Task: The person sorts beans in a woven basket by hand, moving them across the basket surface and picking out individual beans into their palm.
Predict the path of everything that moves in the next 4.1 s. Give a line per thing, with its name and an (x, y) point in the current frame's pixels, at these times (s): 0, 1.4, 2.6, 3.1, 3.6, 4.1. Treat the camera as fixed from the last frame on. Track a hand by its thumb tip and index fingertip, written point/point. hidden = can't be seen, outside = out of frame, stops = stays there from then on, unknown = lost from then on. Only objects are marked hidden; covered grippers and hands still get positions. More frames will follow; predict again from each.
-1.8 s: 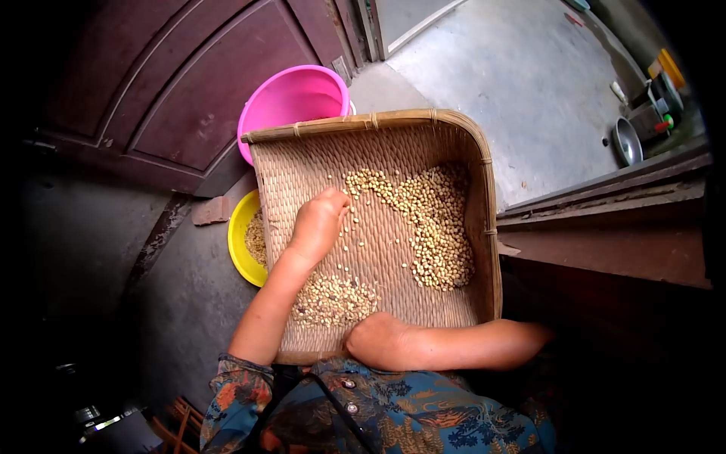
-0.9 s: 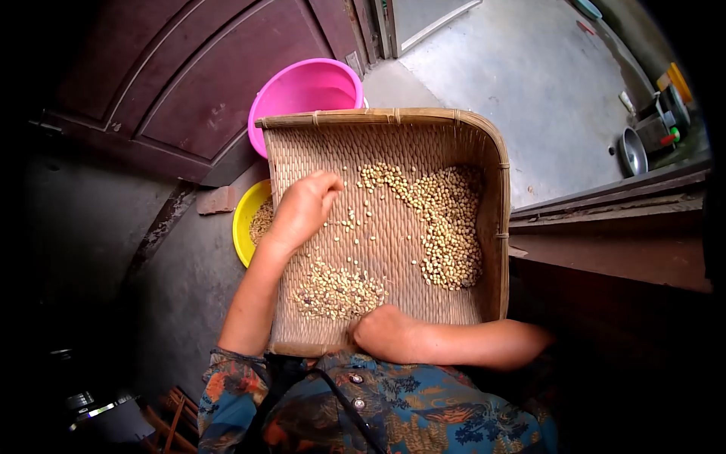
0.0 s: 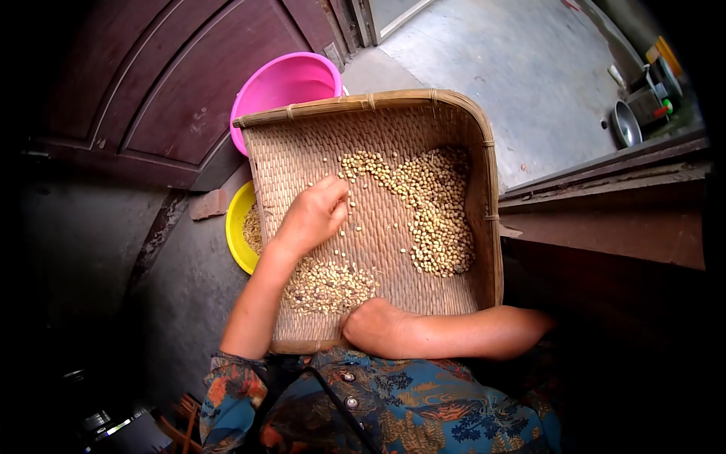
left hand: (340, 204)/(339, 197) (342, 183)/(341, 172) (328, 193)/(329, 188) (279, 142)/(282, 134) (320, 206)/(318, 199) (337, 184)/(333, 181)

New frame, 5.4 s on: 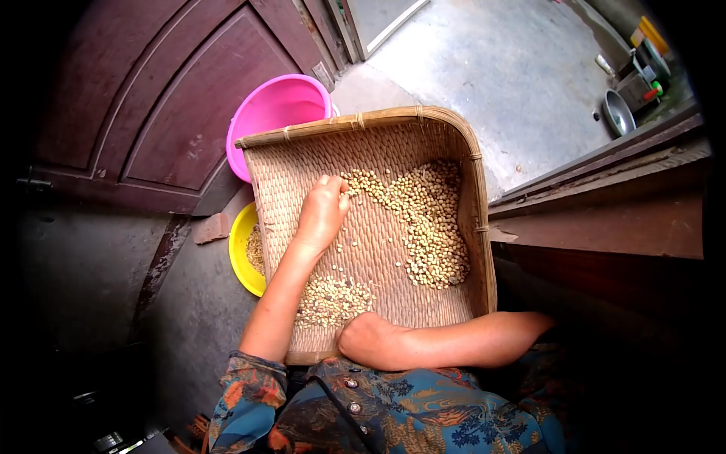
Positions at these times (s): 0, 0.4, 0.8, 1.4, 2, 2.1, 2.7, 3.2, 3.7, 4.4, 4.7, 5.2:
left hand: (345, 198)/(342, 190) (338, 198)/(336, 187) (299, 210)/(310, 189) (201, 116)/(248, 106) (332, 204)/(331, 197) (341, 200)/(338, 195) (320, 234)/(321, 226) (326, 233)/(325, 229) (240, 148)/(228, 126) (322, 237)/(322, 231) (320, 231)/(318, 228) (303, 239)/(303, 239)
right hand: (356, 345)/(360, 342) (352, 344)/(358, 340) (352, 341)/(356, 340) (349, 340)/(356, 337) (352, 339)/(355, 334) (352, 338)/(356, 333) (353, 340)/(357, 335) (352, 339)/(355, 334) (350, 339)/(356, 334) (351, 340)/(356, 336) (351, 340)/(357, 338) (360, 298)/(363, 292)

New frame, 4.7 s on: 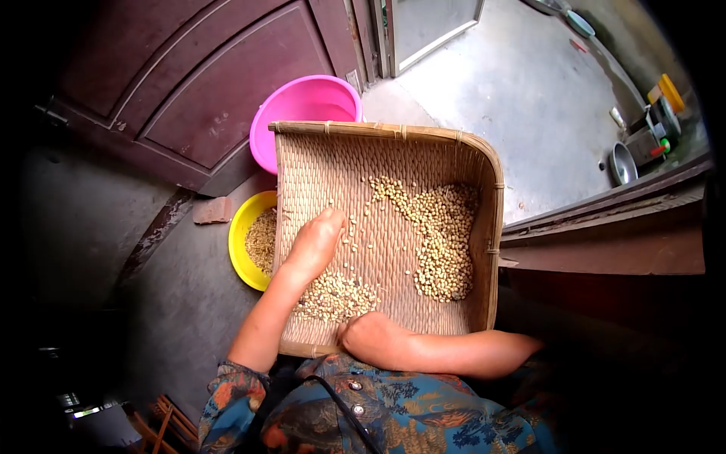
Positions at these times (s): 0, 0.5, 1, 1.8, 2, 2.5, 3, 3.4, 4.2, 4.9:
handful of soybeans: hidden hidden hidden (316, 278) (310, 280) (296, 273) (298, 274) (304, 277) (300, 275) (292, 273)
left hand: (339, 229)/(337, 225) (326, 232)/(325, 233) (316, 271)/(328, 263) (305, 266)/(320, 256) (299, 267)/(312, 258) (285, 263)/(298, 253) (285, 264)/(298, 253) (289, 266)/(301, 257) (285, 264)/(294, 260) (277, 263)/(284, 260)
right hand: (353, 339)/(358, 337) (370, 298)/(373, 293) (361, 255)/(365, 247) (350, 238)/(347, 227) (353, 241)/(351, 235) (321, 229)/(322, 225) (346, 248)/(344, 245) (343, 269)/(341, 261) (330, 211)/(322, 192) (374, 217)/(381, 218)

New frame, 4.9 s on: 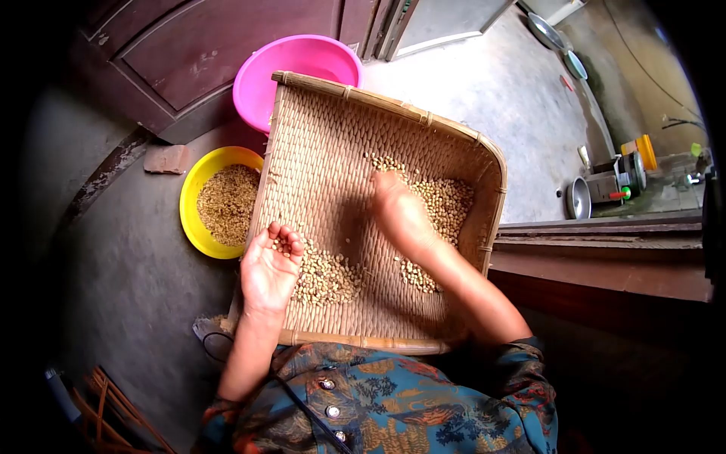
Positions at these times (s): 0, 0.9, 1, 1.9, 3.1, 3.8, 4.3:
handful of soybeans: (281, 244) (287, 250) (291, 250) (312, 252) stops
left hand: (263, 230)/(274, 228) (270, 232)/(283, 230) (275, 234)/(289, 232) (302, 238)/(316, 234) (297, 237)/(312, 232) stops
right hand: (374, 196)/(377, 198) (388, 226)/(387, 226) (384, 235)/(385, 228) (377, 223)/(376, 216) (366, 196)/(362, 191) (337, 229)/(331, 210) (377, 195)/(376, 192)

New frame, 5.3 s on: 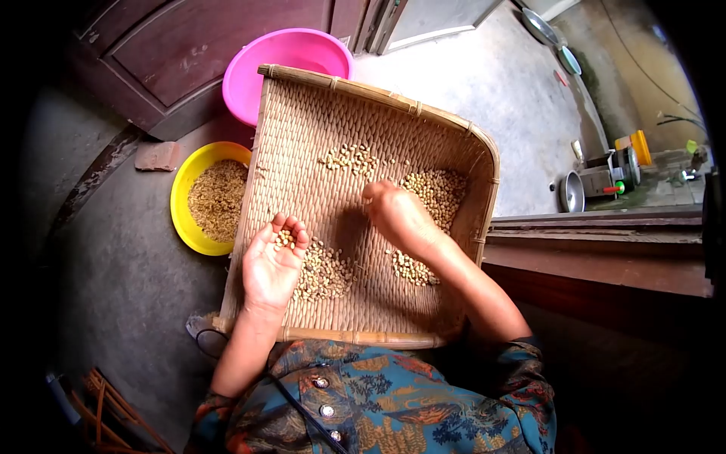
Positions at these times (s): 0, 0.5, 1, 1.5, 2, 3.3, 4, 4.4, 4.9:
right hand: (386, 204)/(379, 202) (349, 180)/(340, 164) (372, 204)/(367, 196) (333, 179)/(334, 181) (349, 193)/(342, 187) (347, 200)/(348, 198) (332, 216)/(330, 213) (338, 220)/(335, 217) (329, 226)/(328, 224)

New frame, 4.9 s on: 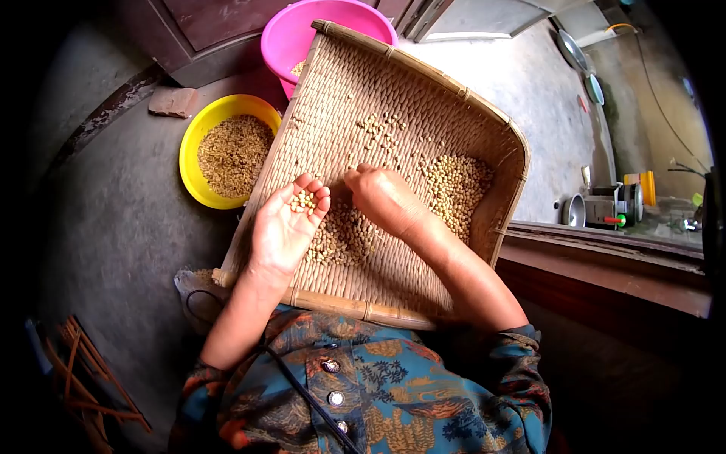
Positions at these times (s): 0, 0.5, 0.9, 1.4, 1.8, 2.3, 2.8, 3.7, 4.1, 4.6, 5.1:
handful of soybeans: (303, 202) (303, 202) (304, 204) (302, 202) (309, 206) (333, 192) (369, 188) (362, 180) (364, 175) (345, 180) (356, 186)
left hand: (289, 184)/(307, 177) (289, 185)/(307, 179) (292, 186)/(308, 180) (284, 185)/(302, 178) (296, 187)/(313, 182) (326, 171)/(342, 170) (366, 167)/(379, 168) (355, 161)/(375, 157) (347, 156)/(374, 150) (337, 162)/(352, 158) (351, 168)/(365, 165)
right hand: (358, 190)/(357, 187) (359, 203)/(358, 198) (372, 191)/(373, 189) (368, 210)/(370, 210) (345, 217)/(345, 208) (399, 152)/(409, 139) (399, 146)/(402, 139) (400, 149)/(399, 152) (407, 145)/(403, 145) (406, 184)/(404, 177) (407, 152)/(404, 142)

